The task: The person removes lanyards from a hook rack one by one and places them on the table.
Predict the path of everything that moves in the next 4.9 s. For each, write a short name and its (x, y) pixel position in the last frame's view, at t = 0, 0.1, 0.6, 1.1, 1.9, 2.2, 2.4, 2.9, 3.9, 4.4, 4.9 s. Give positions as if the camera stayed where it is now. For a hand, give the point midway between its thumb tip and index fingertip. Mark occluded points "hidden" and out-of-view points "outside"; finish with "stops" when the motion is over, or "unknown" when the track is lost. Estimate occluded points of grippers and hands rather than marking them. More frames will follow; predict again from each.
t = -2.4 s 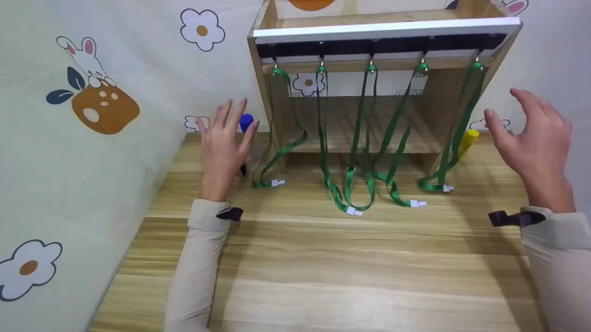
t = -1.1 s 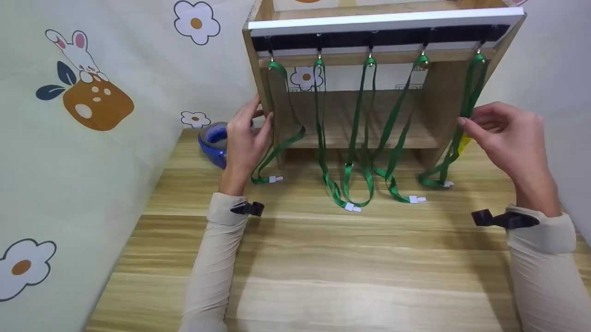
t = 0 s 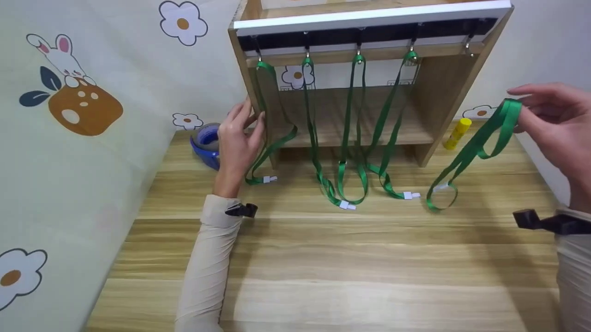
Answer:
green lanyard: (478, 143) (486, 140) (471, 149) (470, 171) (471, 166) (463, 168) stops
right hand: (505, 100) (511, 97) (486, 121) (479, 144) (485, 139) (468, 150) (461, 157) (463, 159) (422, 141) (388, 116) (386, 123)

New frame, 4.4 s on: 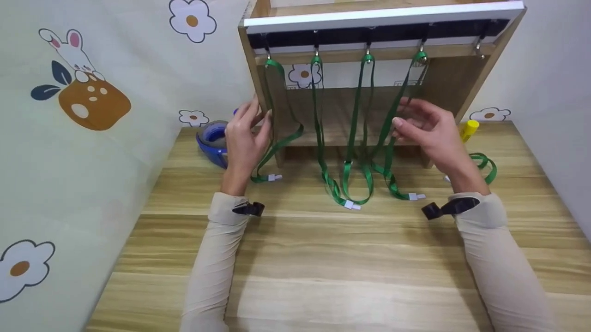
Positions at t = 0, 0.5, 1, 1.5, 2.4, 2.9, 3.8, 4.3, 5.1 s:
green lanyard: (390, 134) (392, 132) (411, 114) (401, 159) (430, 188) (419, 189) (413, 191) (408, 186) (408, 186)
right hand: (395, 116) (393, 123) (406, 115) (418, 142) (444, 166) (412, 172) (395, 178) (389, 159) (353, 122)

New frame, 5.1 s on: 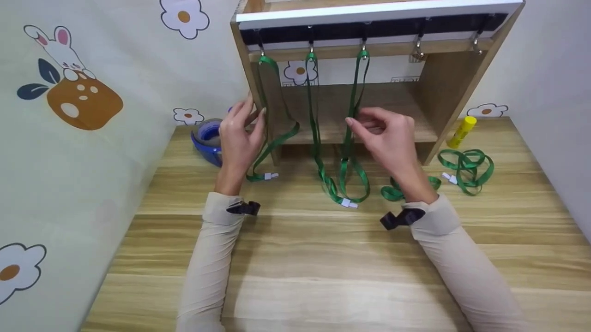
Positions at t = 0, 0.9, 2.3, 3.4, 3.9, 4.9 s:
green lanyard: (351, 132) (356, 124) (352, 163) (364, 167) (367, 172) (359, 187)
right hand: (349, 119) (355, 116) (351, 153) (372, 150) (375, 149) (358, 158)

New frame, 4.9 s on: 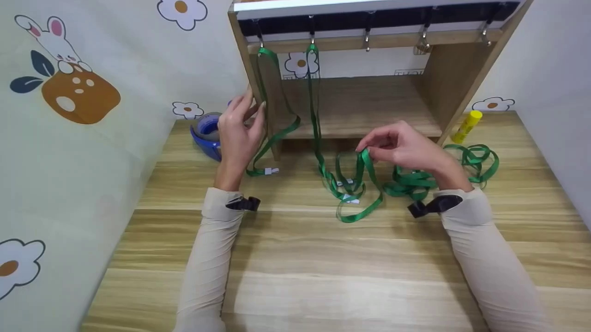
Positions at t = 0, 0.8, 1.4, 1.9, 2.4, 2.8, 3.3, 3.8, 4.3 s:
left hand: (258, 96) (257, 95) (257, 96) (257, 96) (257, 95) (252, 92) (312, 119) stops
right hand: (360, 154) (351, 169) (354, 170) (421, 118) (461, 97) (459, 99) stops

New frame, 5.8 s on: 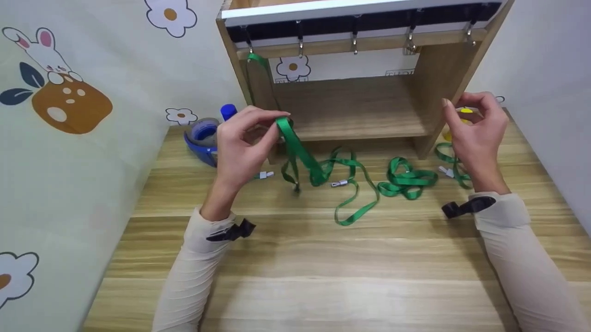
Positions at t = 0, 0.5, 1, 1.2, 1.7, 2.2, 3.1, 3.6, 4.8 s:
green lanyard: (297, 154) (289, 160) (281, 169) (276, 165) (291, 184) (294, 197) (294, 203) (295, 200) (287, 201)
left hand: (280, 123) (278, 125) (267, 128) (267, 128) (294, 166) (294, 186) (300, 192) (299, 192) (289, 191)

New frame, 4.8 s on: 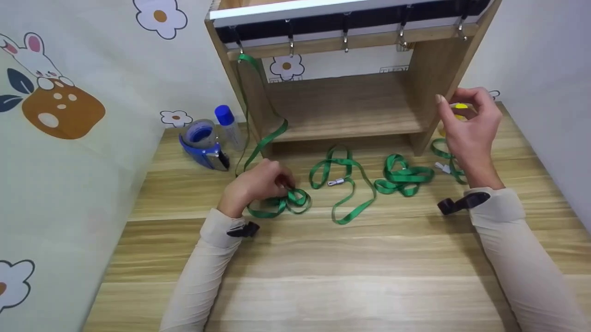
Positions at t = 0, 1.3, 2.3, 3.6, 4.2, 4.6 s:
green lanyard: (263, 118) (263, 118) (266, 105) (244, 130) (230, 135) (235, 153)
left hand: (286, 191) (277, 171) (276, 117) (212, 89) (202, 97) (213, 114)

